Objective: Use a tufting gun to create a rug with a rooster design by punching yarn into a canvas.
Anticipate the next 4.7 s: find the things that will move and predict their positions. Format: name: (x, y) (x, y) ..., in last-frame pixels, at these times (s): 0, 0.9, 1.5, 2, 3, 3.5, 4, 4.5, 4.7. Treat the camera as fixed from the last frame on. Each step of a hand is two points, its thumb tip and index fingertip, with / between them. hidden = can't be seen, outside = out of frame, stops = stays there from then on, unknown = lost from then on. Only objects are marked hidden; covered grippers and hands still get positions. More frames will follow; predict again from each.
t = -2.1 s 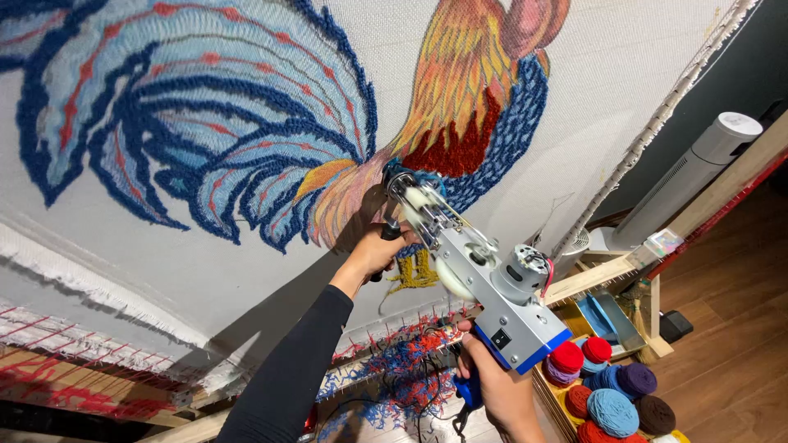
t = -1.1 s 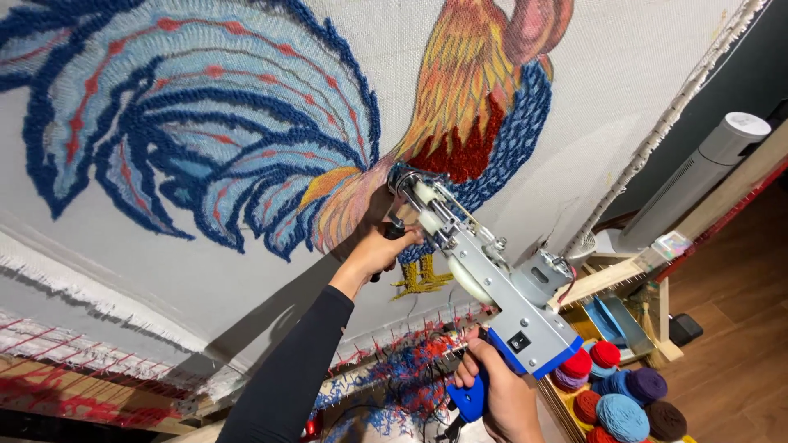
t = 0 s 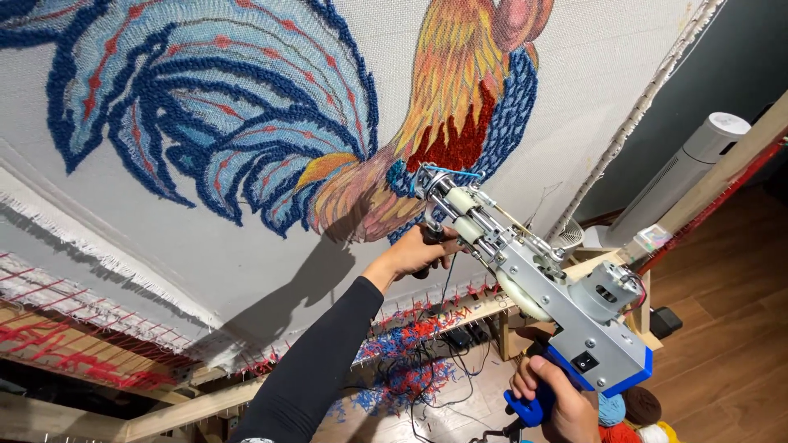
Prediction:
silver and blue tufting gun: (547, 289) (556, 292) (554, 294) (544, 289) (527, 288) (510, 281) (478, 272) (482, 272) (486, 270)
left hand: (458, 246)/(461, 242) (413, 193)/(399, 195) (395, 175)/(389, 174) (402, 196)/(395, 202) (453, 258)/(443, 255) (442, 248)/(437, 246) (420, 238)/(417, 237) (424, 227)/(415, 234) (423, 232)/(417, 233)
right hand: (538, 360)/(534, 362) (547, 361)/(544, 359) (546, 362)/(542, 347) (539, 359)/(538, 361) (525, 352)/(510, 336) (506, 342)/(492, 324) (461, 331)/(454, 322) (463, 327)/(457, 319) (468, 328)/(459, 309)

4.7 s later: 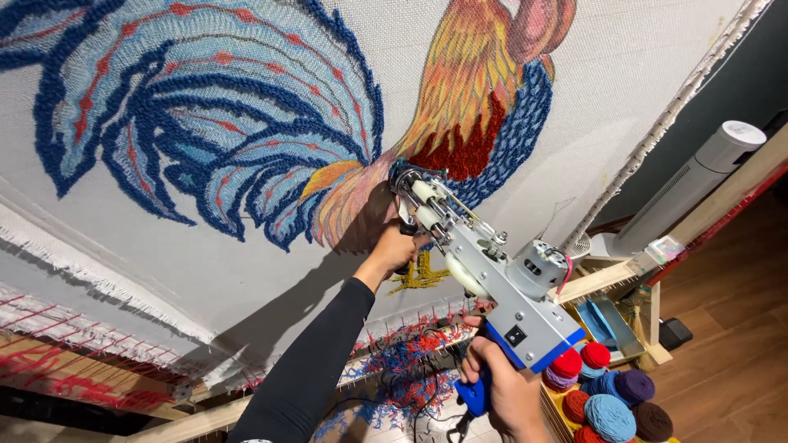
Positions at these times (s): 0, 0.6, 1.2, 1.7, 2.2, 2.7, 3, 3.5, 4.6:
silver and blue tufting gun: (495, 278) (561, 291) (557, 294) (540, 292) (540, 290) (486, 272) (480, 270) (483, 273) (508, 268)
left hand: (430, 237)/(423, 238) (465, 251)/(468, 238) (416, 198)/(427, 203) (464, 262)/(460, 265) (464, 259)/(456, 262) (432, 236)/(429, 237) (421, 232)/(418, 237) (422, 234)/(419, 243) (442, 229)/(435, 228)
right hand: (476, 339)/(467, 320) (559, 367)/(538, 340) (556, 369)/(537, 341) (542, 364)/(525, 340) (539, 361)/(521, 338) (468, 339)/(459, 318) (460, 337)/(452, 326) (467, 335)/(457, 321) (496, 336)/(484, 317)

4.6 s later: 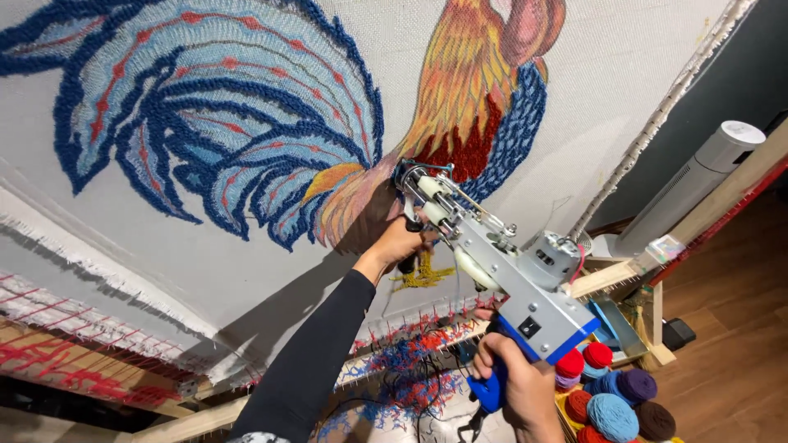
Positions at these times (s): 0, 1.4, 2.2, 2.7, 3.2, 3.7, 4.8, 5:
silver and blue tufting gun: (502, 271) (560, 294) (536, 283) (534, 284) (505, 275) (475, 276) (533, 293) (547, 296)
left hand: (438, 233)/(431, 233) (422, 222)/(429, 228) (457, 249)/(455, 253) (456, 253)/(456, 261) (440, 245)/(432, 248) (417, 238)/(414, 249) (452, 252)/(440, 248) (462, 253)/(462, 251)
right hand: (491, 338)/(480, 319) (563, 364)/(554, 365) (540, 349)/(530, 342) (538, 349)/(519, 331) (503, 337)/(490, 322) (467, 336)/(462, 330) (534, 365)/(528, 359) (546, 369)/(538, 359)

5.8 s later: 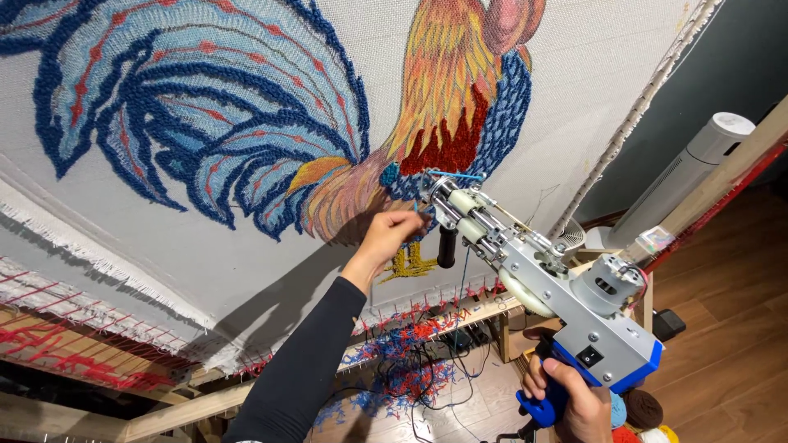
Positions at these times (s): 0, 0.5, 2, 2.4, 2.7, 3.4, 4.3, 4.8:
silver and blue tufting gun: (550, 289) (525, 283) (479, 263) (486, 262) (515, 271) (562, 289) (534, 281) (525, 278)
left hand: (414, 213)/(421, 211) (452, 252)/(442, 252) (417, 222)/(412, 241) (426, 220)/(415, 239) (436, 239)/(431, 242) (393, 176)/(416, 175) (462, 249)/(447, 256) (452, 248)/(444, 253)
right hand: (552, 362)/(539, 340) (528, 353)/(509, 329) (466, 324)/(460, 317) (474, 329)/(467, 319) (513, 344)/(498, 334) (561, 365)/(546, 334) (535, 354)/(514, 326) (527, 348)/(506, 324)

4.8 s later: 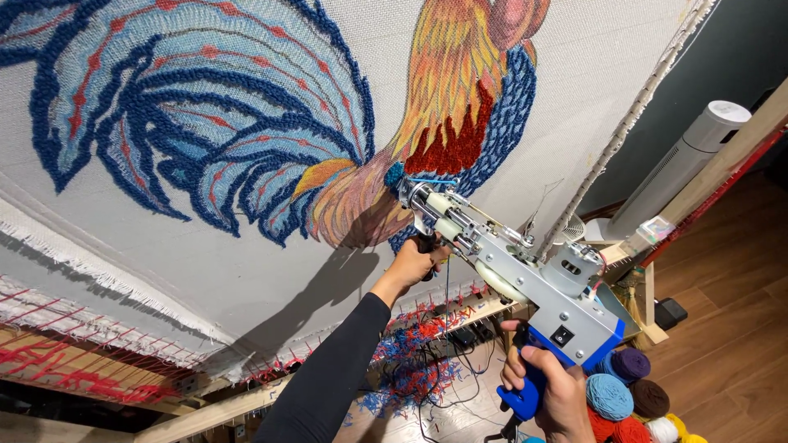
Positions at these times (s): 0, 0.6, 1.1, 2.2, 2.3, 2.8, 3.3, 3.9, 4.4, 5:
silver and blue tufting gun: (524, 278) (484, 270) (483, 271) (492, 259) (499, 262) (558, 286) (576, 281) (548, 287) (535, 280) (508, 271)
left hand: (451, 248)/(442, 254) (425, 231)/(429, 238) (419, 236)/(422, 240) (429, 214)/(419, 233) (432, 217)/(432, 226) (467, 236)/(462, 246) (478, 228)/(475, 233) (468, 255)/(467, 265) (459, 258)/(455, 264) (442, 239)/(433, 243)
right hand: (528, 349)/(506, 325) (473, 333)/(471, 320) (472, 332)/(465, 321) (480, 327)/(469, 316) (487, 328)/(475, 318) (558, 366)/(549, 345) (576, 362)/(561, 340) (557, 362)/(539, 339) (544, 353)/(521, 327) (509, 340)/(491, 316)

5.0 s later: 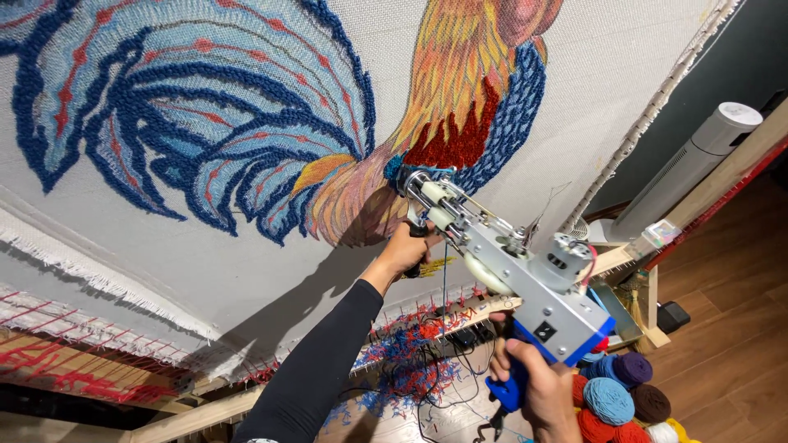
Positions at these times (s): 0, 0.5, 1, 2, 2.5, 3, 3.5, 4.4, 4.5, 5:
silver and blue tufting gun: (512, 273) (484, 274) (485, 272) (547, 293) (560, 291) (543, 289) (526, 283) (476, 272) stops
left hand: (446, 239)/(436, 243) (416, 244)/(416, 246) (413, 232)/(415, 238) (464, 239)/(462, 244) (404, 180)/(424, 180) (431, 235)/(436, 218) (453, 250)/(442, 240) (421, 231)/(418, 239) stops
right hand: (513, 344)/(494, 319) (468, 335)/(463, 326) (469, 333)/(460, 323) (546, 373)/(541, 333) (558, 367)/(535, 333) (544, 364)/(525, 335) (529, 354)/(509, 327) (460, 334)/(455, 321) stops

